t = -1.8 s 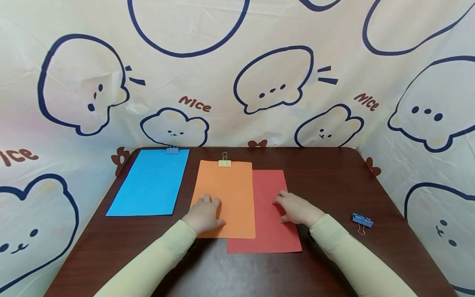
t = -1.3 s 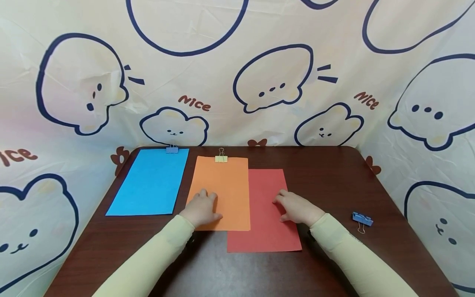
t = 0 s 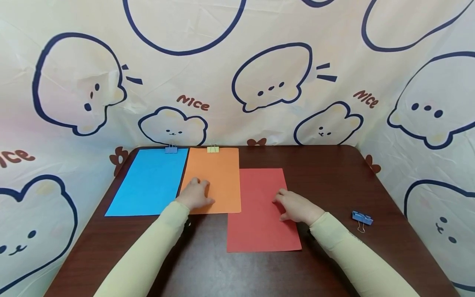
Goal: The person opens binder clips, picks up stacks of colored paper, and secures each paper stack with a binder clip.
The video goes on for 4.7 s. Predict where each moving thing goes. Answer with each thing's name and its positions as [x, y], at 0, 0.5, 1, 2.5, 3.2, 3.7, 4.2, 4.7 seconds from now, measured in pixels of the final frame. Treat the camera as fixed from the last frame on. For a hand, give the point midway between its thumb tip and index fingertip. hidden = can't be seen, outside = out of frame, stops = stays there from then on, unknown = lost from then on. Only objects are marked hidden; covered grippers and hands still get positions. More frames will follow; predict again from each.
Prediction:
red paper stack: [260, 206] [260, 206] [260, 206] [263, 207] [268, 208] stops
right hand: [271, 212] [271, 211] [272, 212] [273, 212] [279, 213] stops

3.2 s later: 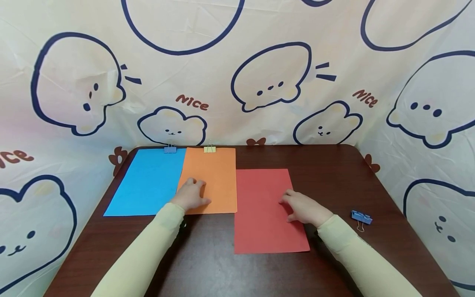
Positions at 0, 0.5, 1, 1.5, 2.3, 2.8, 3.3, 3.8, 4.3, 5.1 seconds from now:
left hand: [203, 192] [203, 192] [203, 192] [203, 192] [222, 193] [245, 214] [248, 223] stops
right hand: [278, 212] [280, 212] [281, 212] [281, 213] [288, 201] [294, 201] [309, 205] [336, 212] [352, 218] [358, 212]

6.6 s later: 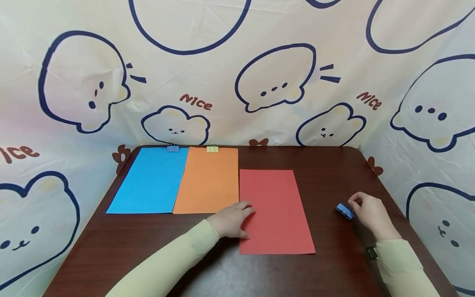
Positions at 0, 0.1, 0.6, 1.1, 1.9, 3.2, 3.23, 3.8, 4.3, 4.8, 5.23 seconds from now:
blue binder clip: [345, 211] [344, 211] [344, 211] [345, 211] [343, 212] [337, 206] stops
left hand: [248, 224] [248, 224] [248, 224] [248, 224] [248, 224] [241, 198] stops
right hand: [346, 203] [345, 202] [345, 200] [344, 196] [341, 202] [336, 204] [336, 204] [334, 203] stops

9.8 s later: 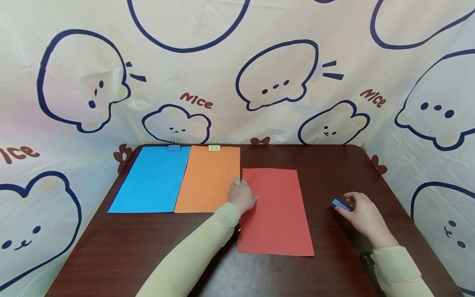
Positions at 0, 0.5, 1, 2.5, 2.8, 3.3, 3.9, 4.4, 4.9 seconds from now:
blue binder clip: [341, 205] [341, 204] [341, 205] [323, 195] [315, 189] [302, 185] [295, 183] [287, 179] [279, 175]
right hand: [336, 204] [336, 204] [336, 204] [321, 193] [313, 188] [301, 183] [292, 181] [284, 177] [276, 173]

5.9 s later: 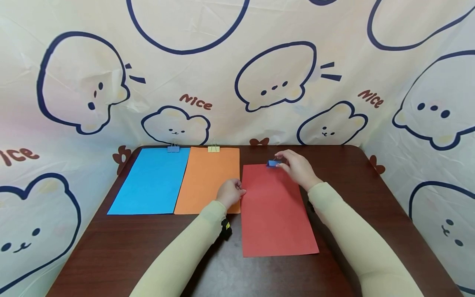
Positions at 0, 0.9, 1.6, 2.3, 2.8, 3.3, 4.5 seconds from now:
right hand: [271, 161] [270, 161] [269, 164] [270, 163] [271, 164] [273, 182] [268, 227]

